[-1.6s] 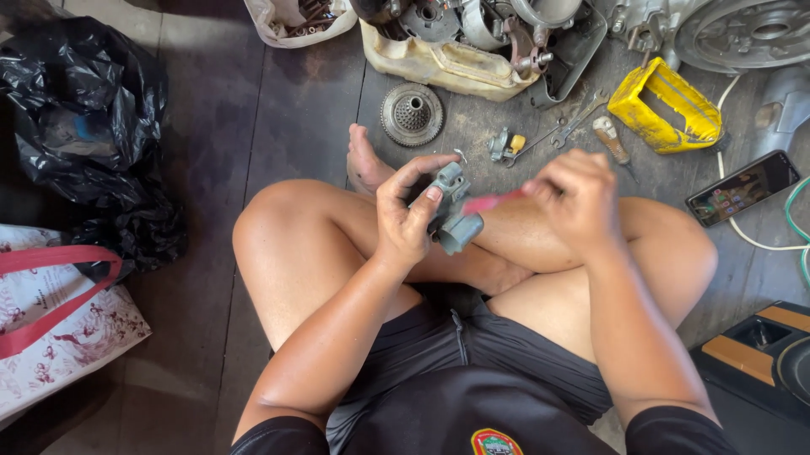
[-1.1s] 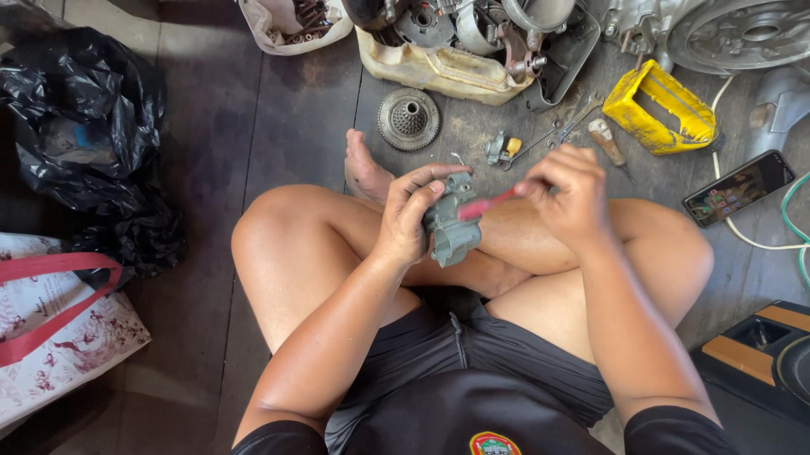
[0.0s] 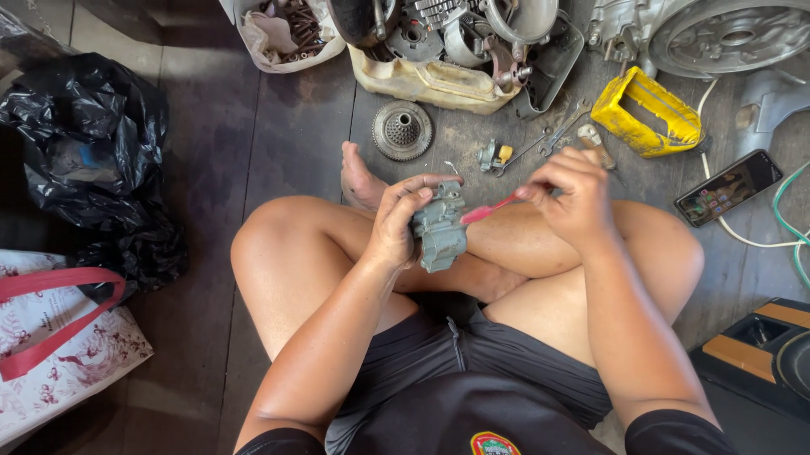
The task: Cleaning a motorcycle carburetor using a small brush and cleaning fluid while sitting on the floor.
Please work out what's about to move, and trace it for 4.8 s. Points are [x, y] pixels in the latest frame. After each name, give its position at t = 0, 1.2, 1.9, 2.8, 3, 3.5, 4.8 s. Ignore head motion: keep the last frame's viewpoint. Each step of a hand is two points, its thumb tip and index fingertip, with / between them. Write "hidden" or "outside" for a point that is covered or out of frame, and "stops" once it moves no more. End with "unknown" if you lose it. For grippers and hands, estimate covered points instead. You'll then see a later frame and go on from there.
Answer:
gray metal carburetor: [440, 227] [437, 195] [444, 184] [436, 192] [433, 197] [431, 202] [434, 203]
red toothbrush: [509, 201] [495, 168] [487, 193] [483, 211] [482, 222] [453, 233] [471, 209]
left hand: [427, 194]/[454, 176] [422, 158]/[441, 146] [424, 148]/[454, 143] [390, 164]/[432, 144] [391, 170]/[431, 147] [406, 182]/[431, 161] [412, 181]/[428, 163]
right hand: [517, 178]/[536, 184] [508, 169]/[527, 176] [512, 180]/[531, 185] [496, 211]/[506, 215] [501, 215]/[514, 218] [477, 224]/[491, 224] [490, 211]/[498, 219]

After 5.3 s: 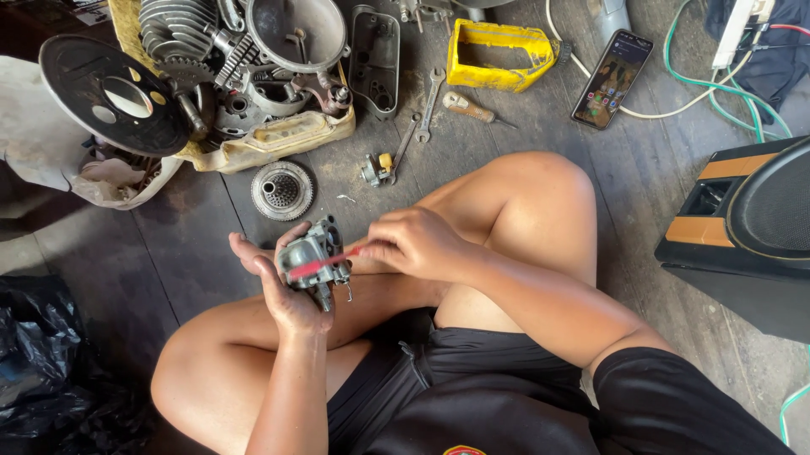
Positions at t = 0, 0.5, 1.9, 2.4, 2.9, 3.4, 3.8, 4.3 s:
red toothbrush: [347, 255] [354, 243] [336, 246] [363, 233] [363, 244] [383, 238] [381, 231] [379, 199]
left hand: [250, 264]/[240, 228] [256, 272]/[309, 223] [254, 258]/[318, 219] [258, 264]/[317, 222] [257, 262]/[320, 222] [291, 248]/[301, 219] [315, 253]/[293, 218] [326, 267]/[310, 225]
right hand: [363, 252]/[378, 248] [367, 246]/[386, 240] [361, 249]/[373, 244] [378, 237]/[390, 234] [377, 247]/[387, 243] [389, 234]/[392, 230] [388, 228]/[384, 220] [390, 211]/[387, 206]

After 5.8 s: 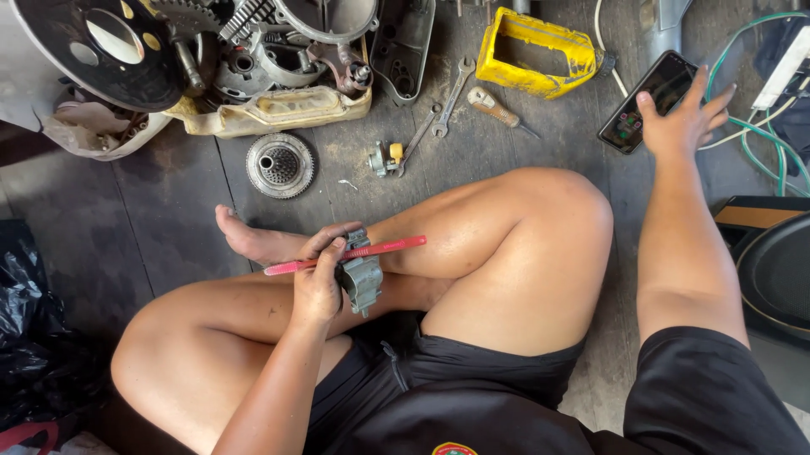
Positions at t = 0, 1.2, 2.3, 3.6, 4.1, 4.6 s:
gray metal carburetor: [358, 270] [361, 278] [365, 291] [309, 258] [301, 260] [299, 274]
red toothbrush: [348, 254] [348, 258] [355, 275] [354, 234] [368, 214] [367, 221]
left hand: [339, 242]/[358, 227] [343, 249]/[360, 228] [348, 261]/[362, 235] [256, 255]/[289, 203] [237, 259]/[285, 210] [248, 263]/[292, 220]
right hand: [643, 101]/[706, 66] [594, 156]/[631, 130] [450, 271]/[464, 265] [373, 253]/[349, 238] [384, 239]/[361, 223] [378, 237]/[362, 222]

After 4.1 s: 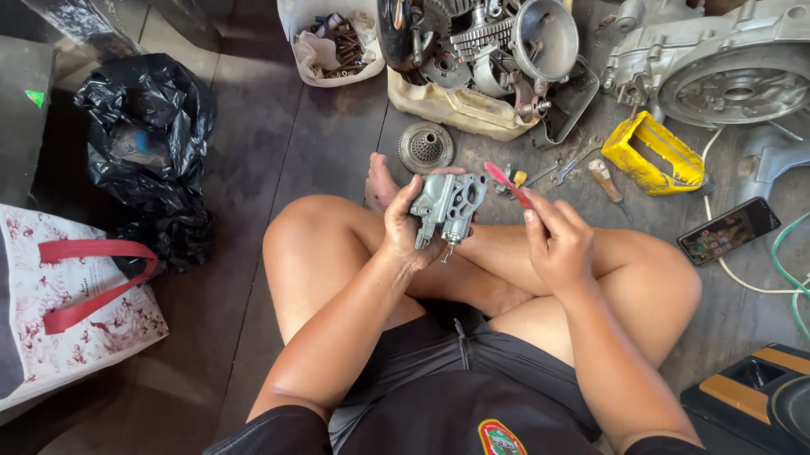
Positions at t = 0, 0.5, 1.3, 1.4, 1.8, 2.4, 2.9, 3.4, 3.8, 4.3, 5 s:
gray metal carburetor: [448, 207] [446, 215] [456, 222] [460, 221] [483, 232] [474, 226] [472, 223] [481, 224] [480, 224] [461, 215] [437, 194]
red toothbrush: [521, 197] [519, 202] [523, 214] [507, 235] [504, 231] [468, 256] [467, 253] [476, 253] [475, 253] [459, 251] [501, 205]
left hand: [412, 179]/[455, 167] [424, 183]/[461, 175] [456, 199]/[475, 190] [461, 202]/[480, 191] [491, 235]/[492, 208] [471, 215]/[487, 207] [470, 212]/[484, 204] [482, 208]/[495, 198] [482, 209]/[496, 197] [461, 206]/[474, 185] [425, 189]/[425, 160]
right hand: [522, 222]/[512, 201] [522, 217]/[512, 202] [519, 215]/[532, 224] [519, 220]/[531, 229] [514, 231]/[513, 229] [752, 230]/outside [719, 250]/[753, 253] [673, 276]/[728, 267] [680, 270]/[754, 265] [487, 279]/[496, 243] [507, 211]/[495, 211]

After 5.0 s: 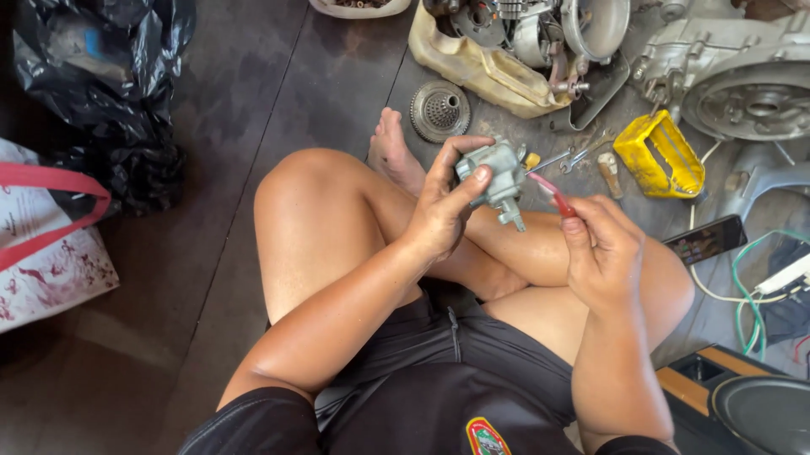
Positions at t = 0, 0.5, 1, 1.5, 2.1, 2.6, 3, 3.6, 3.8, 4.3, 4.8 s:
gray metal carburetor: [495, 178] [489, 179] [477, 180] [471, 185] [484, 195] [498, 206] [509, 214] [513, 223] stops
red toothbrush: [562, 205] [554, 209] [552, 207] [542, 219] [558, 216] [568, 215] [550, 222] [576, 209] [556, 231] [545, 225] [545, 228]
left hand: [487, 171]/[486, 136] [481, 166]/[487, 128] [470, 164]/[447, 99] [468, 177]/[456, 106] [487, 198]/[491, 137] [476, 219]/[520, 155] [498, 219]/[540, 163] [489, 202]/[543, 168] [497, 208]/[546, 170] [496, 212]/[547, 168] [509, 248]/[549, 155]
right hand: [569, 214]/[551, 210] [548, 213]/[536, 207] [547, 215]/[538, 210] [543, 224]/[539, 218] [552, 236]/[546, 221] [569, 224]/[567, 221] [563, 221]/[566, 217] [572, 218]/[571, 216] [558, 231]/[557, 227] [551, 224]/[549, 218] [551, 226]/[554, 222]

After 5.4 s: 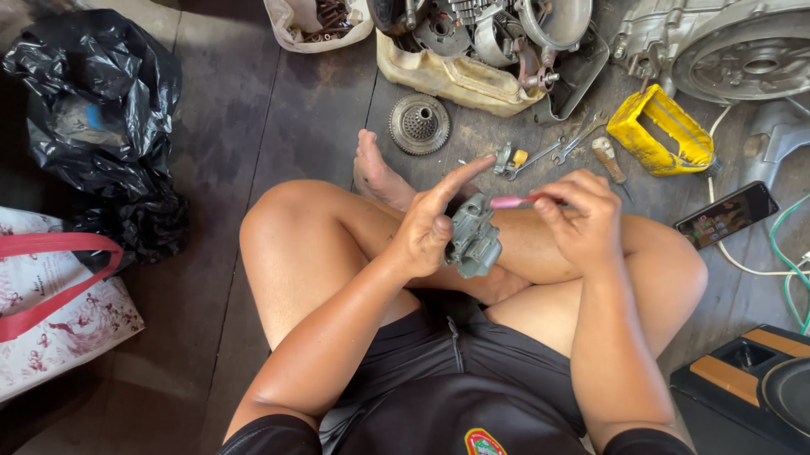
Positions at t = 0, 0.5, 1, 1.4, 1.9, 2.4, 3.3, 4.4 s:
gray metal carburetor: [471, 236] [472, 239] [473, 237] [482, 237] [478, 230] [467, 225] [435, 194] [483, 207]
red toothbrush: [535, 200] [534, 202] [535, 206] [515, 229] [502, 239] [518, 226] [511, 215] [567, 202]
left hand: [438, 231]/[485, 161] [433, 215]/[489, 164] [439, 225]/[490, 166] [460, 248]/[501, 175] [439, 214]/[494, 172] [427, 191]/[478, 171] [395, 161]/[419, 158] [469, 198]/[439, 155]
right hand: [529, 205]/[526, 201] [527, 206]/[524, 203] [529, 211]/[529, 208] [516, 228]/[519, 223] [511, 231]/[514, 226] [520, 221]/[522, 215] [507, 216]/[511, 217] [521, 215]/[521, 188]

